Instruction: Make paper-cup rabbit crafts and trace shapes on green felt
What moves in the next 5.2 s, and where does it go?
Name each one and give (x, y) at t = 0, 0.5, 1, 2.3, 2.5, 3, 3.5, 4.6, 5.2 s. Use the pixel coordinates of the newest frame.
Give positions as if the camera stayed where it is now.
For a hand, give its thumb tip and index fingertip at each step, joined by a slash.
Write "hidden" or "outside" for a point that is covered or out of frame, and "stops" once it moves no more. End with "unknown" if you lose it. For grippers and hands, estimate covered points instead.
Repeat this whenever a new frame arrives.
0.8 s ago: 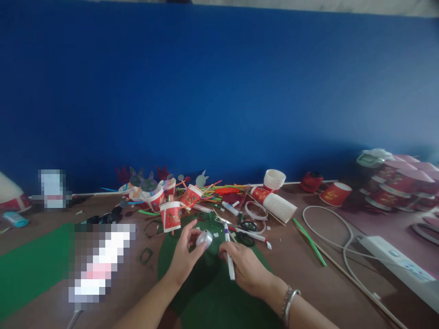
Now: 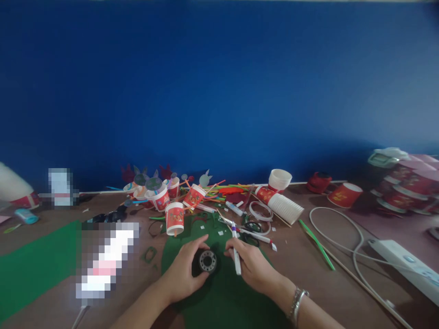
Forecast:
small clear tape roll: (208, 261) (210, 266) (212, 274) (208, 266) (208, 265) (208, 264) (208, 265) hidden (208, 265)
white marker with purple band: (236, 250) (236, 250) (237, 249) (237, 250) (237, 250) (226, 249) (222, 255) (198, 256) (221, 260)
left hand: (203, 273)/(208, 237) (203, 280)/(211, 242) (203, 289)/(216, 250) (205, 277)/(209, 240) (204, 277)/(208, 240) (206, 278)/(207, 238) (207, 277)/(209, 239) (207, 275)/(206, 234) (208, 278)/(206, 233)
right hand: (232, 254)/(226, 254) (233, 253)/(227, 254) (234, 253)/(227, 254) (232, 254)/(226, 254) (232, 253)/(226, 253) (221, 245)/(220, 254) (214, 254)/(214, 261) (203, 265)/(206, 266) (214, 262)/(211, 266)

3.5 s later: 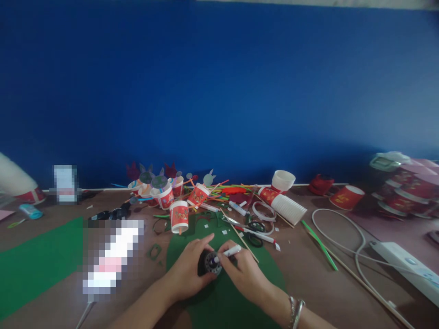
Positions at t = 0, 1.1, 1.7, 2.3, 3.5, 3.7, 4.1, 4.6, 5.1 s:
small clear tape roll: (213, 263) hidden (213, 263) (213, 264) (195, 239) stops
white marker with purple band: (228, 253) (204, 254) (227, 258) (222, 245) (243, 250) (241, 253) stops
left hand: (212, 275)/(214, 237) (212, 273)/(212, 233) (213, 276)/(211, 231) (211, 278)/(210, 232) (198, 266)/(209, 272) stops
right hand: (220, 252)/(220, 259) (209, 263)/(212, 264) (220, 260)/(216, 264) (217, 243)/(220, 253) (231, 248)/(233, 249) (228, 251)/(230, 255) stops

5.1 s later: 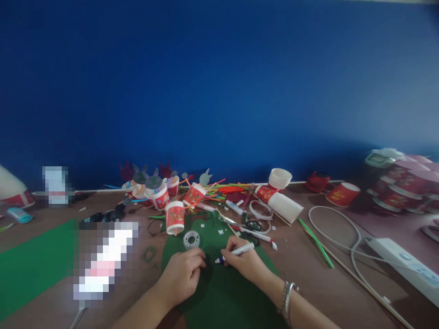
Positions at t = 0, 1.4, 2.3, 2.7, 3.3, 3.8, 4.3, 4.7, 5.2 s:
white marker with purple band: (235, 252) (233, 248) (237, 250) (238, 251) (240, 247) (241, 249) (240, 249) (239, 246) (239, 244)
right hand: (222, 251)/(229, 257) (221, 246)/(225, 250) (226, 248)/(229, 253) (227, 251)/(231, 255) (227, 244)/(232, 251) (228, 246)/(235, 253) (227, 247)/(234, 253) (226, 243)/(233, 251) (226, 240)/(232, 245)

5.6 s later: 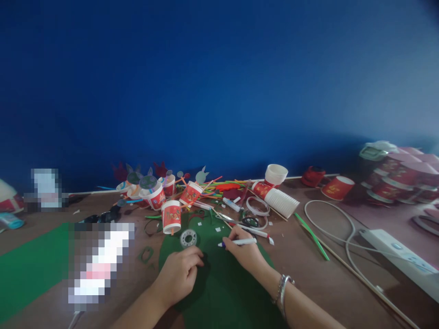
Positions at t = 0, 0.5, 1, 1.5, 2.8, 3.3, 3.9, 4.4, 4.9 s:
white marker with purple band: (238, 242) (240, 244) (239, 246) (239, 245) (230, 248) (229, 243) (229, 243) (240, 242) (233, 247)
right hand: (226, 239)/(231, 244) (230, 243)/(234, 247) (230, 247)/(234, 250) (223, 240)/(230, 246) (216, 247)/(222, 252) (216, 242)/(221, 246) (216, 242)/(221, 246) (224, 238)/(230, 243) (221, 246)/(227, 252)

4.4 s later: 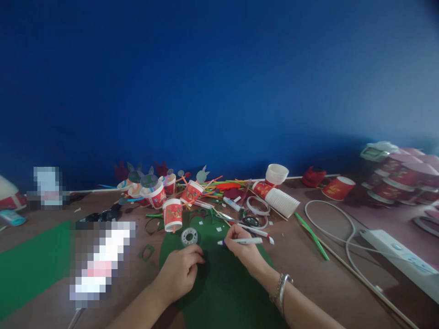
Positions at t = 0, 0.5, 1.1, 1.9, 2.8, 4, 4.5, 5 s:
white marker with purple band: (240, 241) (233, 246) (231, 245) (233, 247) (237, 244) (238, 243) (241, 239) (242, 233)
left hand: (191, 265)/(207, 267) (191, 265)/(206, 267) (191, 264)/(207, 267) (191, 265)/(206, 267) (191, 264)/(207, 267) (191, 264)/(207, 267) (213, 309)/(213, 256) (226, 300)/(229, 282)
right hand: (224, 237)/(230, 242) (221, 245)/(228, 251) (218, 243)/(226, 249) (222, 246)/(229, 251) (225, 243)/(232, 249) (226, 243)/(233, 248) (226, 230)/(226, 235) (227, 231)/(229, 239)

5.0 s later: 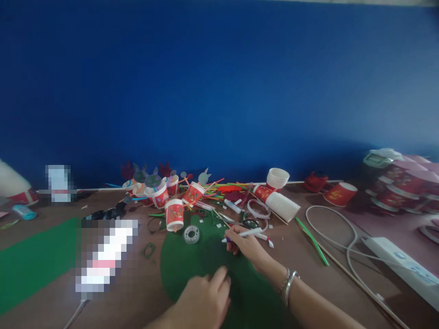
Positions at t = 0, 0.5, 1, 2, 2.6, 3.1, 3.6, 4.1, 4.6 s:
white marker with purple band: (242, 235) (246, 243) (242, 244) (243, 243) (246, 243) stops
left hand: (225, 300)/(228, 283) (238, 305)/(237, 276) stops
right hand: (227, 233)/(229, 241) (228, 240)/(236, 246) (227, 243)/(235, 248) (229, 240)/(236, 247) (232, 242)/(239, 247) stops

